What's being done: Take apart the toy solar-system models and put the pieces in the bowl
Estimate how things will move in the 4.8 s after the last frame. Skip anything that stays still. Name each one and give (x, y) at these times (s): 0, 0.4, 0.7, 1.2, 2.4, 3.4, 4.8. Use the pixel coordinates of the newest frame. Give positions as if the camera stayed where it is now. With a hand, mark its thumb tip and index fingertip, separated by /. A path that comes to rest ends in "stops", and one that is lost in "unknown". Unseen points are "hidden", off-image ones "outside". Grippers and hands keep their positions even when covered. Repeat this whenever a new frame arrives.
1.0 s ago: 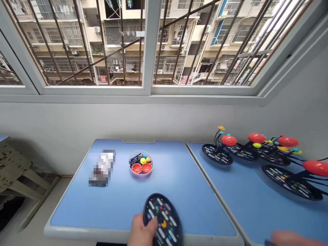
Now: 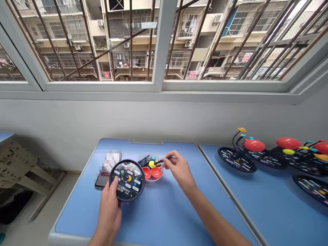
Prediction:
black round printed base: (127, 180) (130, 170) (140, 162) (151, 164) (154, 165) (188, 145) (190, 145)
clear bowl full of model pieces: (152, 169) (152, 169) (152, 169) (152, 169) (154, 176) (187, 152) (189, 153)
solar-system model with black base: (237, 160) (237, 160) (237, 160) (237, 160) (237, 160) (237, 160) (234, 175)
left hand: (122, 176)/(122, 177) (125, 167)/(125, 168) (133, 156)/(134, 155) (139, 157)/(141, 157) (139, 158)/(140, 154) (152, 163)/(151, 161) (153, 167)/(157, 168)
right hand: (161, 157)/(166, 159) (152, 161)/(151, 157) (164, 158)/(160, 157) (165, 158)/(160, 160) (161, 158)/(160, 158) (193, 147)/(192, 148) (244, 184)/(241, 183)

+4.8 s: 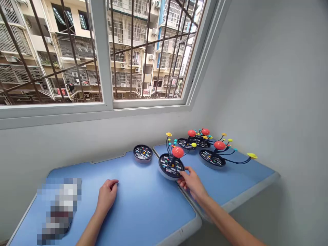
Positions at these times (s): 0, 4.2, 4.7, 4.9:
clear plastic bowl: (171, 175) outside (100, 218) (100, 216)
left hand: (116, 183)/(120, 183) outside/(92, 225) outside/(98, 199) outside/(99, 196)

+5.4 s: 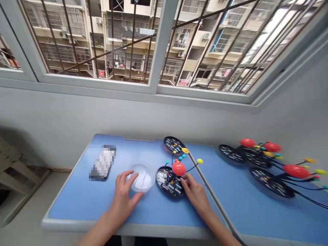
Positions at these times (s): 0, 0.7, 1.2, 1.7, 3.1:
solar-system model with black base: (171, 182) (173, 183) (172, 183) (176, 193) (166, 182)
red sun half-shell: (176, 169) (177, 171) (177, 171) (153, 165) outside
red sun half-shell: (182, 169) (183, 172) (182, 172) (159, 166) outside
left hand: (138, 191)/(139, 174) (175, 181)/(172, 172) (176, 175)/(178, 181) (176, 174)/(177, 173) outside
right hand: (181, 178)/(182, 181) (176, 176)/(175, 164) (176, 176)/(175, 166) (158, 171)/(151, 158) outside

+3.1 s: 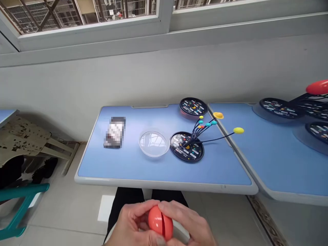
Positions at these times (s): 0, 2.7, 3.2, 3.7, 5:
red sun half-shell: (155, 220) hidden hidden (143, 210) (148, 234)
red sun half-shell: (168, 226) hidden hidden (153, 214) (158, 239)

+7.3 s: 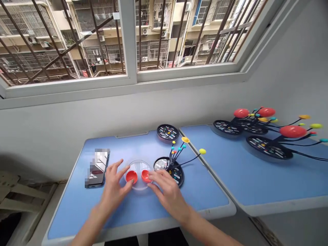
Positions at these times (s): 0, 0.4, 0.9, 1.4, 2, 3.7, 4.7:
short curved black planet arm: hidden hidden hidden (170, 164) (147, 180) (122, 200) (138, 164)
left hand: (131, 180)/(132, 170) (169, 192)/(172, 179) (172, 166)/(176, 166) (173, 172)/(171, 162) (146, 187)/(144, 190) (122, 196)/(123, 203) (137, 181)/(138, 181)
right hand: (150, 183)/(147, 182) (181, 166)/(177, 164) (171, 161)/(173, 167) (174, 158)/(172, 164) (151, 183)/(149, 183) (155, 180)/(165, 194) (152, 181)/(148, 187)

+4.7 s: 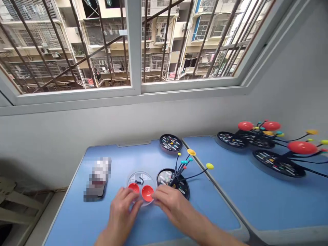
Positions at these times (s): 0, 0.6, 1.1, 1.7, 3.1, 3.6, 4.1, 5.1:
curved black planet arm: hidden hidden (177, 177) (169, 188) hidden hidden (123, 220) (144, 171)
tiny red planet: (185, 167) hidden hidden (174, 183) hidden hidden hidden hidden
left hand: (140, 196)/(141, 195) (170, 202)/(171, 193) (176, 181)/(181, 181) (167, 191)/(174, 205) outside unknown
right hand: (156, 197)/(152, 203) (185, 178)/(179, 181) (181, 175)/(181, 184) (173, 204)/(172, 219) unknown

